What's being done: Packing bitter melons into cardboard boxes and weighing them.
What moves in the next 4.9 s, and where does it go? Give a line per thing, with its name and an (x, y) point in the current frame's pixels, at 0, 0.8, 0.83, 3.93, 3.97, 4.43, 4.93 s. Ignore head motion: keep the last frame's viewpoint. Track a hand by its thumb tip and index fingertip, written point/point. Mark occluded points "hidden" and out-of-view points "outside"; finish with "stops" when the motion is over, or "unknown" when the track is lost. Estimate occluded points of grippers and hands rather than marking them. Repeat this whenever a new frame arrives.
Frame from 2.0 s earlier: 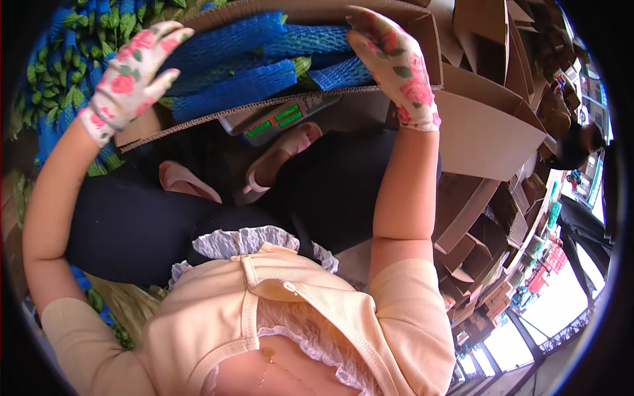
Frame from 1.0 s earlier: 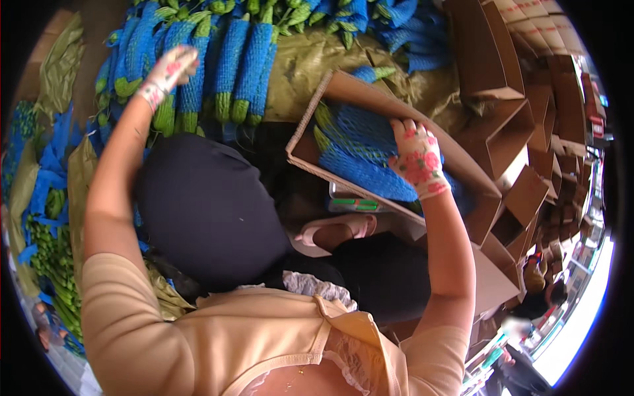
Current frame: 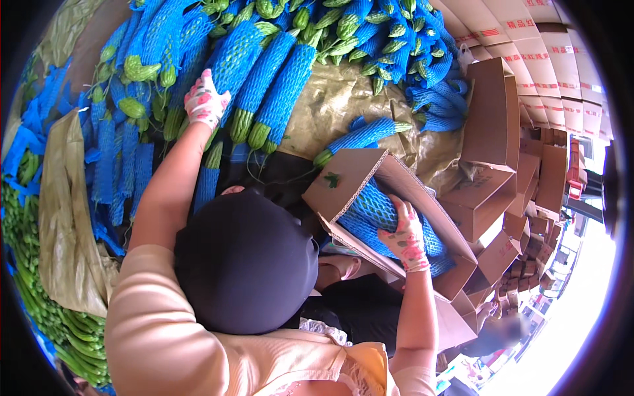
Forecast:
bitter melon in blue foam net: (236, 57) (313, 111) (318, 113) hidden hidden hidden hidden
long-stemmed bitter melon in blue net: (190, 81) (190, 81) (190, 81) (442, 165) (438, 163) (411, 158) (315, 61)
left hand: (227, 94)/(205, 71) (218, 110)/(201, 92) (219, 115)/(203, 95) (563, 177)/(527, 163) (558, 172)/(523, 158) (524, 139)/(503, 134) (333, 47)/(351, 45)
right hand: (384, 230)/(391, 196) (385, 231)/(392, 197) (385, 231)/(392, 197) (382, 234)/(397, 208) (380, 235)/(392, 207) (420, 244)/(424, 223) (461, 282)/(462, 271)

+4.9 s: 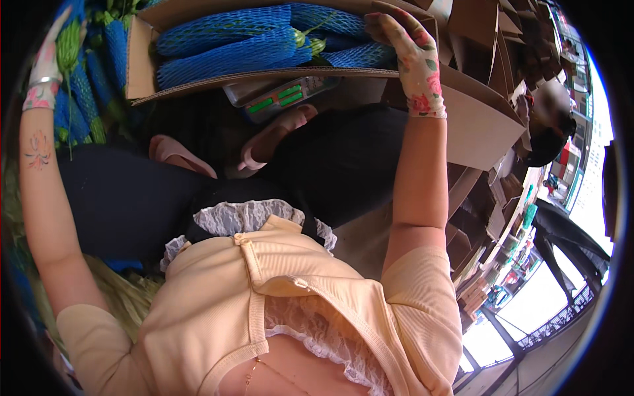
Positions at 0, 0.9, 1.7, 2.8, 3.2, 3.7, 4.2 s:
long cardboard box: (279, 45) (255, 36) (250, 29) (258, 39) (251, 50) (261, 34) (267, 37)
short bitter melon in blue foam net: (357, 57) (357, 57) (357, 57) (357, 57) (311, 46) (341, 47) outside
left hand: (66, 26)/(80, 4) (139, 62)/(121, 69) (164, 78)/(146, 79) (175, 111)/(192, 92) (180, 120)/(201, 94) (171, 103)/(180, 82) (178, 109)/(184, 88)
right hand: (385, 18)/(378, 7) (354, 34)/(368, 24) (287, 46)/(305, 43) (309, 72)/(299, 60) (341, 68)/(323, 48) (315, 57)/(300, 39) (399, 25)/outside

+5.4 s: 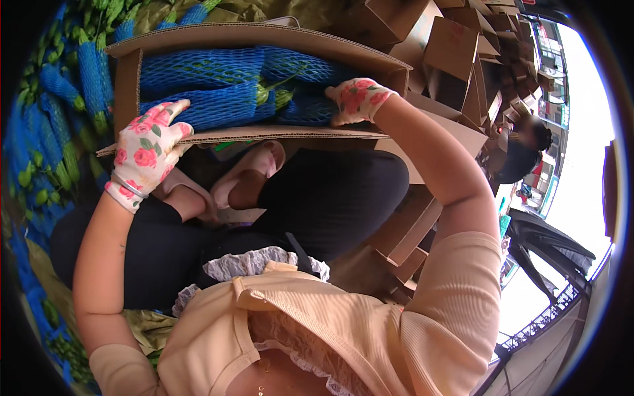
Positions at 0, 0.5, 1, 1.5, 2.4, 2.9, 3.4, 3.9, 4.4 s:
long cardboard box: (256, 87) (262, 85) (256, 83) (270, 83) (269, 89) stops
long bitter melon in blue foam net: (206, 106) (206, 106) (223, 103) (255, 95) (294, 48) (303, 49) (250, 94) (249, 97) (262, 95)
bitter melon in blue foam net: hidden hidden hidden (223, 118) (239, 105) (229, 105) (224, 124) stops
left hand: (176, 147)/(182, 131) (181, 143)/(186, 128) (187, 147)/(185, 127) (195, 140)/(188, 112) (230, 115)/(245, 94) (226, 121)/(253, 85) (189, 121)/(181, 112) (213, 104)/(209, 91) (233, 125)/(243, 65)
right hand: (338, 121)/(332, 98) (327, 118)/(327, 100) (293, 112)/(284, 86) (307, 98)/(300, 77) (359, 82)/(348, 58) (375, 79)/(355, 59) (298, 113)/(299, 83) (280, 103)/(282, 87) (280, 80)/(280, 52)

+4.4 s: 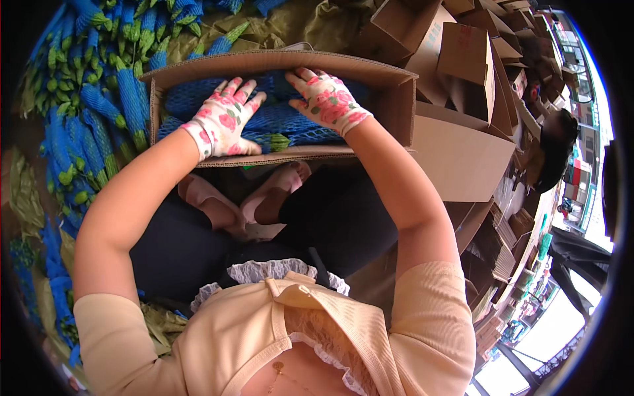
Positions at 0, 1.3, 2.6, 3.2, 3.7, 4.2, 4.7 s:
long cardboard box: (279, 109) (274, 103) (271, 107) (266, 106) (274, 110) (284, 108) (274, 110)
long cardboard box with green print: (462, 156) (462, 156) (462, 156) (462, 156) (462, 156) (466, 176) (425, 277)
long bitter melon in blue foam net: (277, 119) (273, 106) hidden hidden hidden hidden hidden
left hand: (254, 146)/(260, 92) (189, 127)/(179, 120) (256, 149)/(264, 107) (255, 143)/(255, 101) (255, 154)/(255, 105) (238, 147)/(249, 102) (242, 136)/(241, 107)
right hand: (294, 104)/(291, 78) (357, 126)/(359, 118) (261, 72)/(268, 65) (251, 80)/(261, 60) (243, 82)/(261, 62) (418, 155)/(421, 135) (383, 271)/(386, 267)

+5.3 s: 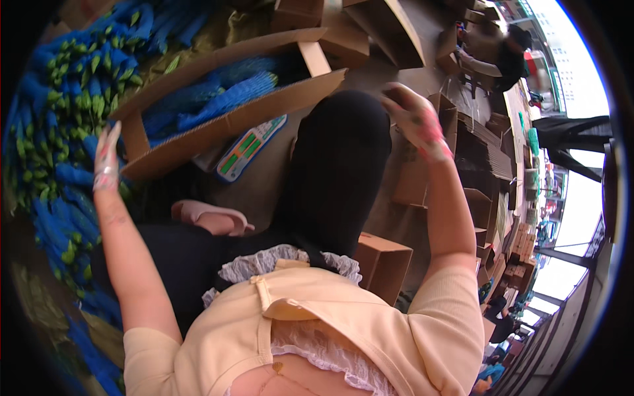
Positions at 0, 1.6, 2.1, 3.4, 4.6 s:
long cardboard box: (226, 101) (391, 108) stops
long cardboard box with green print: (381, 265) (381, 265) (381, 265) (316, 2) (191, 125)
left hand: (115, 127)/(111, 123) (264, 123)/(268, 121) (240, 138)/(239, 135) (191, 178)/(186, 156) (208, 312)/(200, 309)
right hand: (384, 103)/(383, 94) (336, 149)/(334, 146) (325, 139)/(318, 147) (345, 65)/(337, 56) (240, 106)/(230, 100)

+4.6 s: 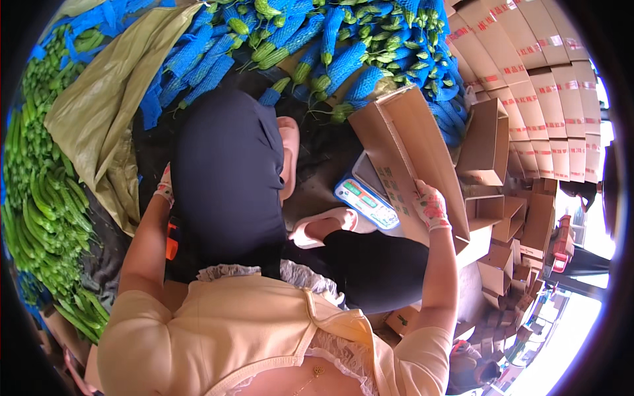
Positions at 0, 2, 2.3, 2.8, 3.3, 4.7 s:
bitter melon in blue foam net: hidden (463, 97) (425, 141) (371, 153) hidden (381, 191)
bitter melon in blue foam net: hidden (400, 114) (366, 112) (345, 117) (423, 106) hidden
left hand: (188, 165)/(190, 156) (392, 73)/(405, 81) (364, 91)/(372, 94) (339, 103)/(345, 107) (402, 99)/(404, 101) (277, 17)/outside
right hand: (413, 195)/(414, 185) (478, 137)/(462, 99) (441, 165)/(427, 147) (390, 180)/(384, 159) (435, 176)/(435, 125) (386, 183)/(391, 166)

